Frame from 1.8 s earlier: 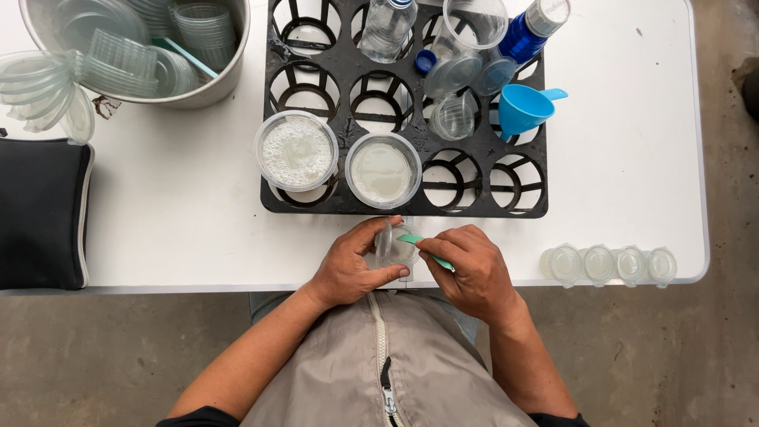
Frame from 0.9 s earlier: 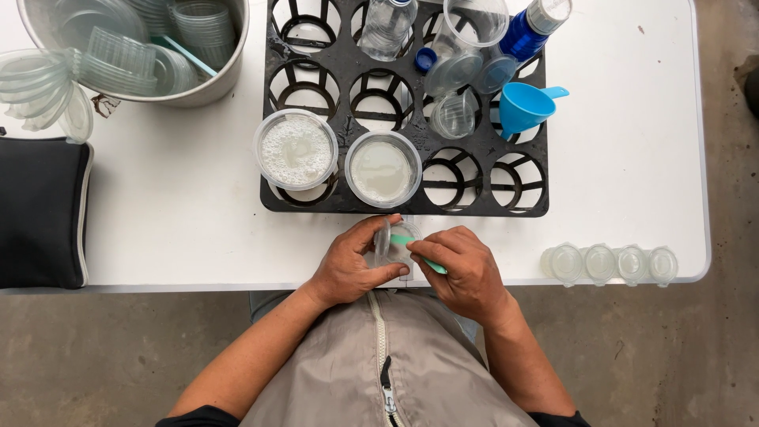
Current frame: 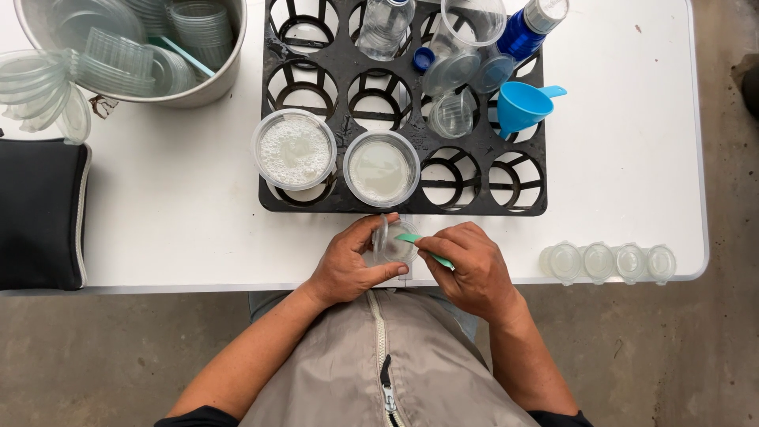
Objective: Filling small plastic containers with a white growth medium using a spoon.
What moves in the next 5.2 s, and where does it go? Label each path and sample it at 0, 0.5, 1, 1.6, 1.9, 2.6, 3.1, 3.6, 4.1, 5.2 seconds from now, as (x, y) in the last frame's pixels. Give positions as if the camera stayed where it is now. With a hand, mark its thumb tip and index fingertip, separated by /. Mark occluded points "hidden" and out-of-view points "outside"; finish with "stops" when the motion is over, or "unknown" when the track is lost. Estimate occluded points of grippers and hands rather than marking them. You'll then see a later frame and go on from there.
right hand: (423, 250)/(416, 246) (422, 255)/(415, 250) (419, 248)/(414, 246) (419, 245)/(414, 242) (414, 262)/(408, 259) (411, 255)/(405, 252) (412, 260)/(406, 257) (416, 261)/(411, 258) (419, 255)/(415, 254) (420, 253)/(414, 252)

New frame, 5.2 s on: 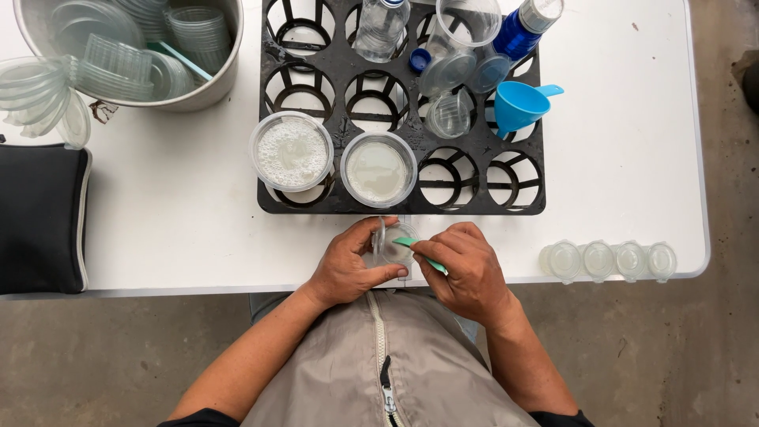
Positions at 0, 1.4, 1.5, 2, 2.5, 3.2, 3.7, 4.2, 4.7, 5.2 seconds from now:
green plastic spoon: (422, 253) (416, 258) (414, 254) (429, 260) (436, 260) (437, 250) (468, 196) (449, 196) stops
right hand: (417, 253)/(412, 252) (412, 258)/(407, 257) (411, 254)/(405, 251) (429, 267)/(420, 261) (442, 264)/(432, 262) (447, 258)/(439, 254) (479, 198)/(475, 195) (454, 194)/(464, 193) (441, 229)/(443, 226) (420, 244)/(415, 232)

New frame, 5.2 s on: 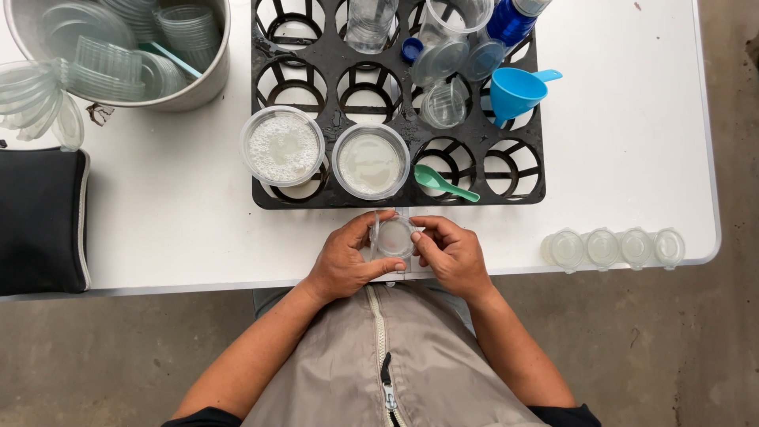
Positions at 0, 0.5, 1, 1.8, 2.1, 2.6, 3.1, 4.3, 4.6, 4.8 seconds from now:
small clear cup with hinged lid: (394, 237) (404, 238) (400, 238) (404, 239) (413, 241) (403, 240) (411, 242) (404, 240) stops
left hand: (401, 264)/(391, 209) (394, 265)/(383, 210) (388, 267)/(379, 209) (378, 278)/(368, 213) (378, 278)/(370, 215) (378, 278)/(370, 214) (378, 278)/(371, 214) (378, 279)/(369, 215) (379, 281)/(374, 217) (367, 261)/(370, 235)
right hand: (417, 236)/(412, 224) (425, 235)/(419, 224) (420, 234)/(414, 224) (427, 233)/(419, 224) (434, 238)/(426, 224) (425, 234)/(418, 224) (435, 238)/(429, 224) (425, 236)/(419, 225) stops

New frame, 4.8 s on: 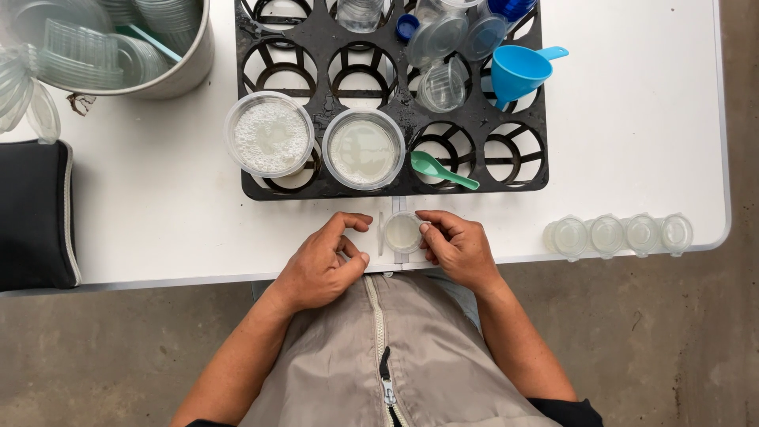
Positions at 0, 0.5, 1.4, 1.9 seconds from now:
left hand: (362, 255)/(366, 228) (387, 235)/(379, 219) (389, 227)/(394, 225) (393, 222)/(385, 234)

